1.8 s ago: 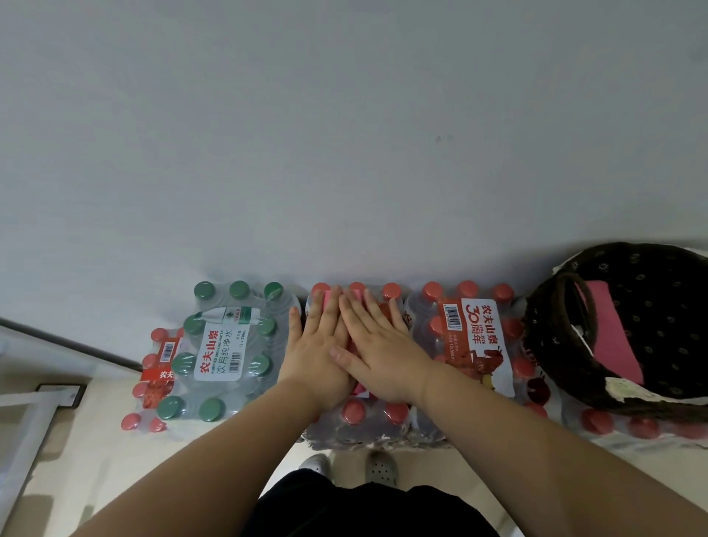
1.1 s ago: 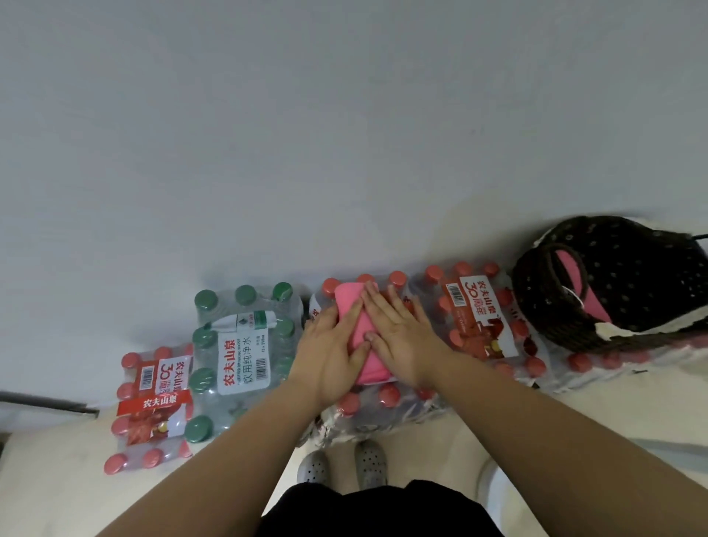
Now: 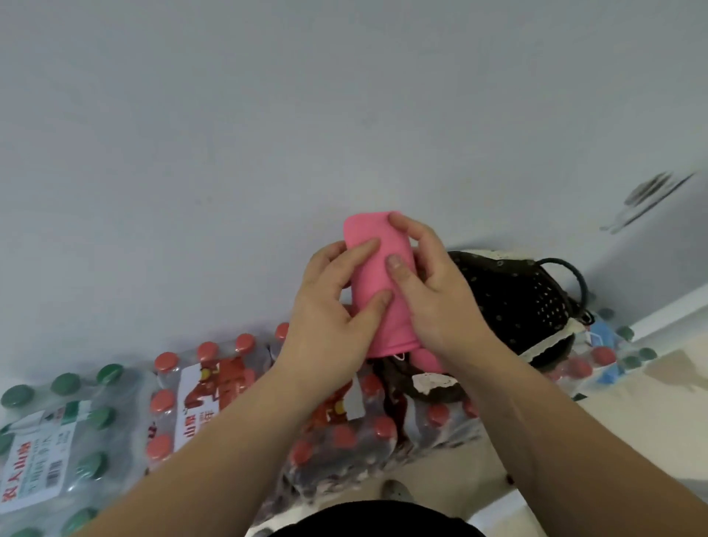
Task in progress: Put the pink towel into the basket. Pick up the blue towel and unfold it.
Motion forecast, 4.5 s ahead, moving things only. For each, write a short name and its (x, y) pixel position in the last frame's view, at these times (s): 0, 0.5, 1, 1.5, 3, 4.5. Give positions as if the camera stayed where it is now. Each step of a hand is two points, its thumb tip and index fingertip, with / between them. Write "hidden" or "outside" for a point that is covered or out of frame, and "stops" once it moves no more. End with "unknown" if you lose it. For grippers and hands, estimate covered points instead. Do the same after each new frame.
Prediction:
pink towel: (383, 283) (458, 322) (463, 323) (454, 323) (463, 320) (463, 320)
left hand: (387, 290)/(376, 238) (431, 335)/(428, 300) (445, 349)/(421, 298) (448, 344)/(418, 293) outside outside
right hand: (391, 254)/(391, 215) (461, 306)/(442, 288) (459, 333)/(436, 293) (446, 335)/(430, 294) outside outside

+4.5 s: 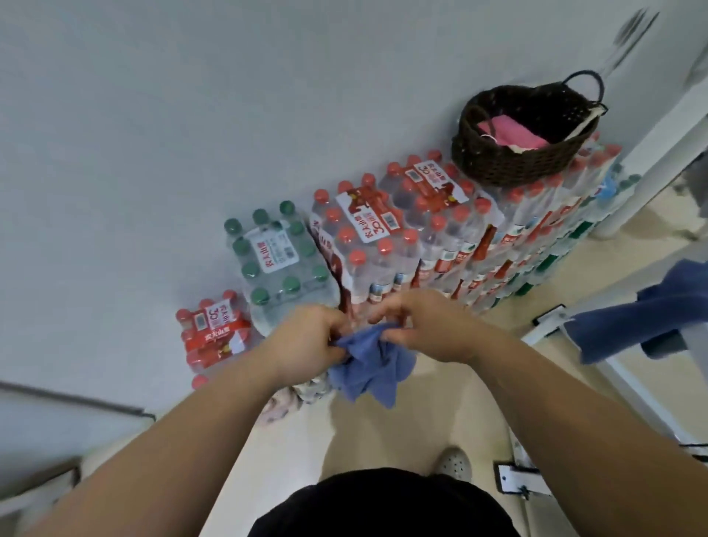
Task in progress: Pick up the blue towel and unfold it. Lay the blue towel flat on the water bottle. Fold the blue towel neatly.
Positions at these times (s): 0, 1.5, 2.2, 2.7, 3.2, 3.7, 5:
blue towel: (372, 363) (369, 288) (356, 221) (348, 229) (357, 222) (364, 219) (332, 205)
left hand: (339, 353)/(340, 347) (268, 317)/(274, 321) (282, 201)/(267, 181) (319, 220)/(291, 206) (314, 215)/(282, 203) (264, 247)/(231, 254) (244, 234)/(229, 230)
right hand: (383, 332)/(370, 330) (434, 233)/(428, 236) (395, 153)/(399, 131) (374, 195)/(392, 175) (390, 169)/(412, 153) (356, 204)/(356, 180) (238, 223)/(231, 213)

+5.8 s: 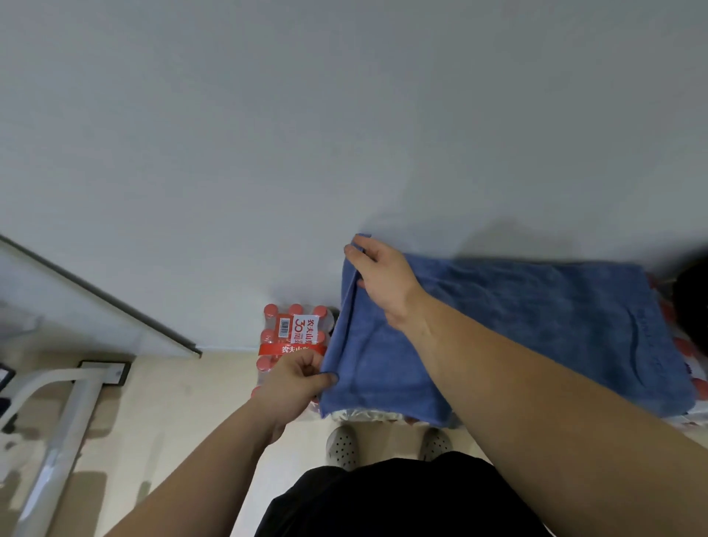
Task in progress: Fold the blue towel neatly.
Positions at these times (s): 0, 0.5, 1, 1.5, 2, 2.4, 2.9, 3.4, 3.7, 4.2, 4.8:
blue towel: (496, 332) (486, 336) (548, 332) (554, 331) (568, 333) (585, 344) (558, 340) (562, 341) (564, 341) (585, 341) (556, 334)
left hand: (334, 378)/(329, 377) (314, 376)/(313, 368) (498, 376)/(485, 356) (586, 376)/(581, 367) (629, 388)/(609, 368) (508, 356)/(510, 365) (470, 395)/(469, 408) (490, 413)/(477, 399) (499, 393)/(492, 407) (516, 392)/(509, 400) (468, 384)/(453, 398)
right hand: (344, 245)/(350, 239) (341, 240)/(329, 238) (459, 238)/(456, 221) (546, 282)/(538, 260) (565, 264)/(563, 254) (517, 299)/(507, 276) (481, 309)/(463, 296) (477, 317)/(450, 324) (486, 327)/(456, 332) (512, 296)/(492, 287) (459, 279)/(453, 245)

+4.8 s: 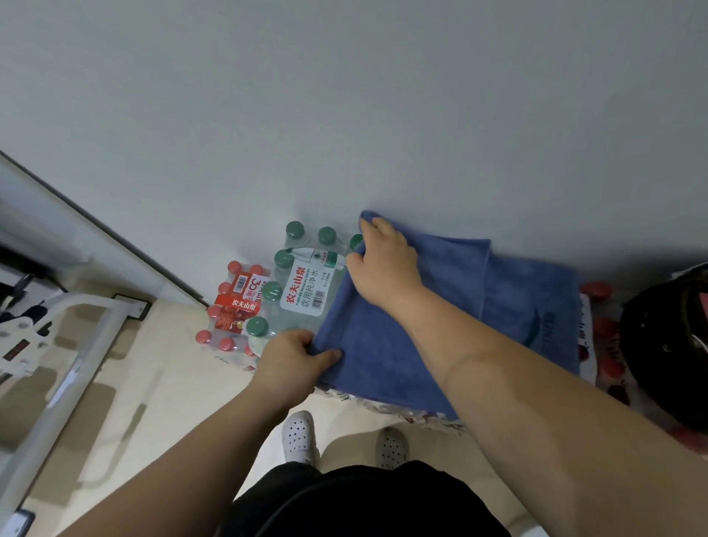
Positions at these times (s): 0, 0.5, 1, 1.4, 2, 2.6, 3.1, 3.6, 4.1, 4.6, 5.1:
blue towel: (445, 321) (346, 297) (326, 300) (345, 301) (356, 307) (349, 304) (364, 297) (377, 309) (379, 308) (377, 315) (383, 328)
left hand: (337, 351)/(322, 361) (237, 337)/(231, 346) (237, 295)/(217, 292) (365, 349)/(334, 344) (352, 372)/(347, 373) (344, 363)/(337, 367) (402, 379)/(401, 378) (435, 391)/(435, 391) (409, 340)/(398, 335) (404, 390)/(389, 331) (363, 245)/(368, 238)
right hand: (355, 249)/(365, 216) (256, 256)/(273, 217) (327, 256)/(357, 225) (392, 280)/(424, 250) (373, 274)/(381, 248) (377, 249)/(383, 238) (445, 244)/(450, 213) (467, 267)/(473, 221) (416, 291)/(435, 251) (395, 331)/(423, 288) (459, 281)/(459, 271)

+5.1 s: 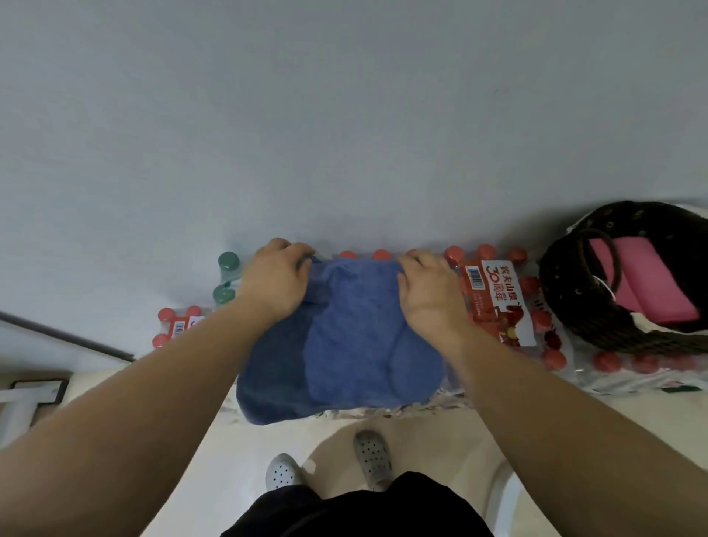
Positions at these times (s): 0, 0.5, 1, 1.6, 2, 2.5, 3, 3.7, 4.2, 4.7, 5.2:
blue towel: (345, 338) (347, 337) (354, 362) (257, 471) (234, 529) (233, 506) (260, 501) (284, 392) (309, 316) (300, 325) (304, 337)
left hand: (306, 262)/(308, 253) (308, 309)/(277, 305) (266, 338)/(225, 332) (131, 445)/(113, 454) (59, 507)/(57, 475) (58, 501)/(63, 494) (112, 470)/(91, 494) (173, 317)/(180, 314) (217, 231)/(223, 231) (194, 271)/(202, 268) (200, 388)/(205, 382)
right hand: (404, 275)/(402, 265) (406, 268)/(403, 263) (433, 296)/(433, 292) (395, 412)/(386, 422) (372, 467)/(364, 461) (369, 440)/(365, 451) (398, 426)/(390, 434) (385, 336)/(381, 338) (390, 236)/(385, 234) (394, 277)/(388, 270) (393, 377)/(391, 368)

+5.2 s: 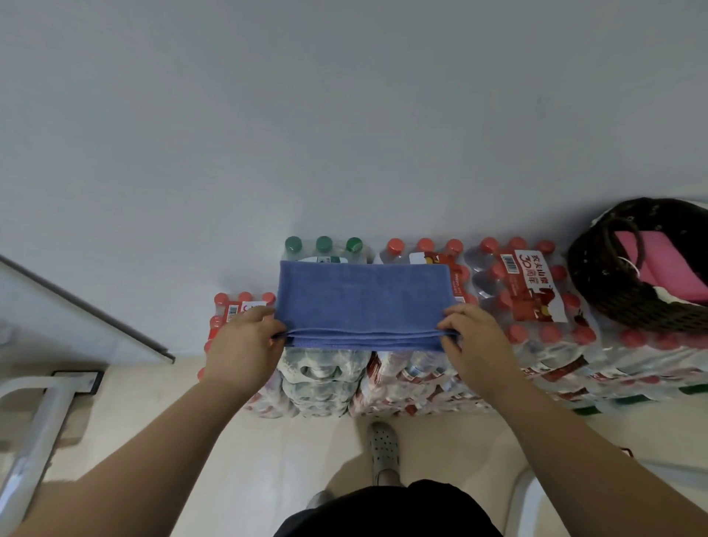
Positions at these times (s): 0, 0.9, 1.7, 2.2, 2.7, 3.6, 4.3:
blue towel: (366, 304) (384, 299) (381, 299) (376, 301) (382, 300) (432, 295) (439, 298)
left hand: (278, 344)/(283, 339) (364, 300)/(334, 261) (322, 302)/(308, 270) (324, 313)/(310, 269) (324, 309)/(305, 273) (477, 315)/(470, 299) (457, 317)/(435, 264)
right hand: (443, 342)/(441, 333) (401, 297)/(416, 260) (350, 300)/(373, 259) (345, 305)/(373, 267) (347, 303)/(376, 268) (481, 286)/(474, 264) (438, 290)/(444, 254)

